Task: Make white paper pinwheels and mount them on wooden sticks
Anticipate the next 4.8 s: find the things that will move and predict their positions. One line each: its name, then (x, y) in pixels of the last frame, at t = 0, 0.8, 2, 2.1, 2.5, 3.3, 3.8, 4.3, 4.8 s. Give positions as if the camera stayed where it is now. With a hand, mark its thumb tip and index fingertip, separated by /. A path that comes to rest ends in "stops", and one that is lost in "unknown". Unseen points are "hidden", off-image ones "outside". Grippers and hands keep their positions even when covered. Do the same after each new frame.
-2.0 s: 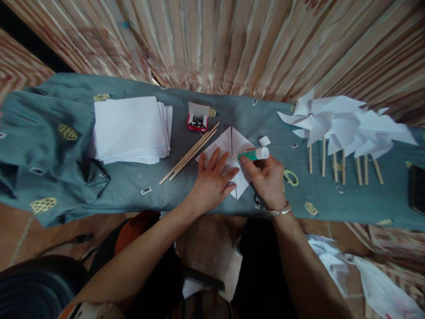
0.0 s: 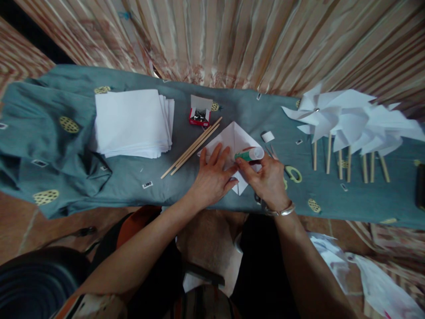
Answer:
green and white glue stick: (250, 155) (254, 154) (251, 150) (250, 150) (257, 150) (332, 137) (365, 133) (353, 144) (338, 158)
left hand: (236, 182)/(238, 167) (236, 182)/(240, 165) (237, 182)/(240, 165) (237, 183)/(240, 165) (236, 183)/(239, 167) (255, 142)/(272, 125) (265, 139)/(275, 131) (263, 132)/(261, 130) (252, 143)/(252, 145)
right hand: (239, 159)/(242, 156) (242, 159)/(246, 156) (239, 154)/(244, 153) (239, 155)/(243, 153) (246, 152)/(246, 155) (321, 136)/(316, 141) (337, 134)/(330, 138) (312, 149)/(305, 146) (299, 157)/(295, 153)

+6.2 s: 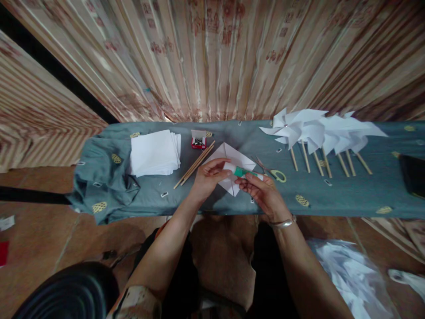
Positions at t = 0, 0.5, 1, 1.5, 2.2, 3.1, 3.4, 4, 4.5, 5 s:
green and white glue stick: (244, 174) (228, 184) (180, 163) (186, 165) stops
white glue stick cap: (229, 167) (213, 183) (171, 167) (173, 170) (176, 173) stops
white paper square with diagonal slits: (227, 164) (227, 164) (227, 164) (228, 168) (229, 167) (225, 182) stops
left hand: (234, 174)/(230, 163) (226, 192)/(224, 182) (177, 168)/(175, 162) (201, 179)/(202, 171) (224, 184)/(227, 182) (224, 202)/(227, 195) (222, 200)/(228, 196) stops
right hand: (246, 175)/(241, 178) (231, 180)/(226, 192) (235, 185)/(230, 189) (247, 182)/(243, 177) (247, 189)/(236, 177) (233, 194)/(231, 194) (231, 191)/(230, 193) (231, 191)/(229, 190) (233, 193)/(224, 186) (232, 194)/(224, 186)

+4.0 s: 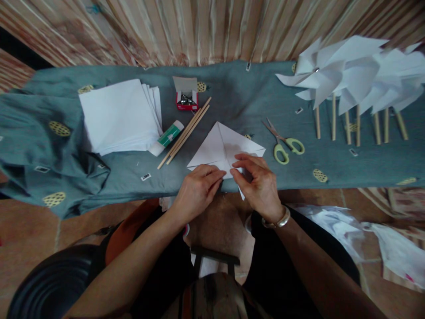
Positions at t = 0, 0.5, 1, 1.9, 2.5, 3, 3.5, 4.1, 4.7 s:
left hand: (221, 179)/(228, 174) (221, 179)/(228, 174) (221, 181)/(227, 175) (219, 182)/(227, 173) (219, 186)/(230, 176) (219, 186)/(229, 177) (222, 187)/(233, 177) (231, 194)/(238, 187) (220, 184)/(226, 180)
right hand: (233, 170)/(231, 168) (236, 172)/(224, 163) (234, 173)/(223, 162) (258, 165)/(244, 149) (253, 180)/(239, 162) (240, 177)/(224, 166) (259, 172)/(246, 152) (263, 177)/(254, 159) (265, 182)/(256, 171)

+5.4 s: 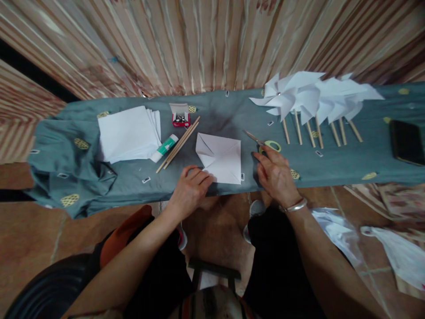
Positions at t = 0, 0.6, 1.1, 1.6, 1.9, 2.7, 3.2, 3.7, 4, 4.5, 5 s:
left hand: (209, 183)/(215, 180) (220, 185)/(223, 180) (215, 183)/(220, 179) stops
right hand: (259, 166)/(251, 155) (244, 185)/(231, 171) (235, 177)/(228, 171) (227, 171)/(226, 172) (224, 167)/(223, 168) (223, 168)/(225, 169) (223, 168)/(222, 168) (223, 168)/(213, 160) (222, 168)/(216, 161) (222, 168)/(215, 163) (221, 169)/(214, 165)

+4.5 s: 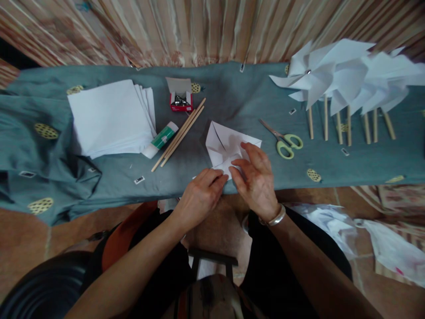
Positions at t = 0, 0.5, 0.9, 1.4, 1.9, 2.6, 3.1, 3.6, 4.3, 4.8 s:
white paper square with diagonal slits: (227, 154) (227, 155) (228, 155) (228, 155) (229, 155) (230, 158) (226, 162) (223, 162) (225, 166) (237, 165)
left hand: (223, 186)/(228, 178) (223, 186)/(229, 179) (223, 185)/(229, 179) (223, 185)/(229, 179) (223, 185)/(229, 178) (215, 182)/(223, 170) (237, 205)/(239, 184) (226, 197)/(234, 190) (233, 191)/(236, 190) (243, 190)/(246, 188)
right hand: (234, 168)/(226, 161) (232, 169)/(223, 164) (233, 171)/(222, 164) (231, 172)/(218, 161) (253, 158)/(244, 140) (253, 146)/(252, 138) (245, 154)/(248, 139) (242, 156)/(245, 140) (253, 156)/(249, 147) (268, 169)/(260, 159)

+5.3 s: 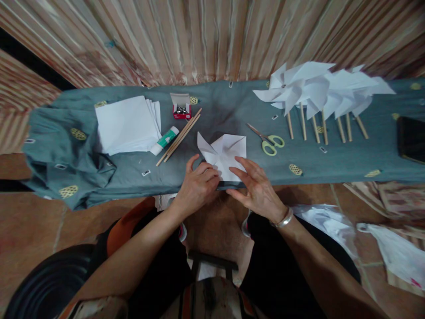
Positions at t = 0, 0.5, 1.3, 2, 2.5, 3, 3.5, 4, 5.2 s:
white paper square with diagonal slits: (222, 158) (222, 154) (220, 154) (221, 155) (223, 156) (222, 156) (220, 155) (214, 152) (214, 151)
left hand: (219, 180)/(221, 182) (219, 177)/(222, 174) (215, 179)/(217, 176) (219, 180)/(221, 177) (218, 182)/(223, 174) (217, 181)/(223, 174) (217, 182)/(222, 174) (213, 181)/(220, 169) (213, 181)/(218, 170)
right hand: (228, 190)/(228, 170) (229, 182)/(223, 174) (227, 174)/(227, 172) (229, 179)/(229, 178) (233, 183)/(230, 185) (235, 182)/(235, 184) (227, 166)/(226, 167) (220, 159)/(220, 160) (217, 156)/(219, 155)

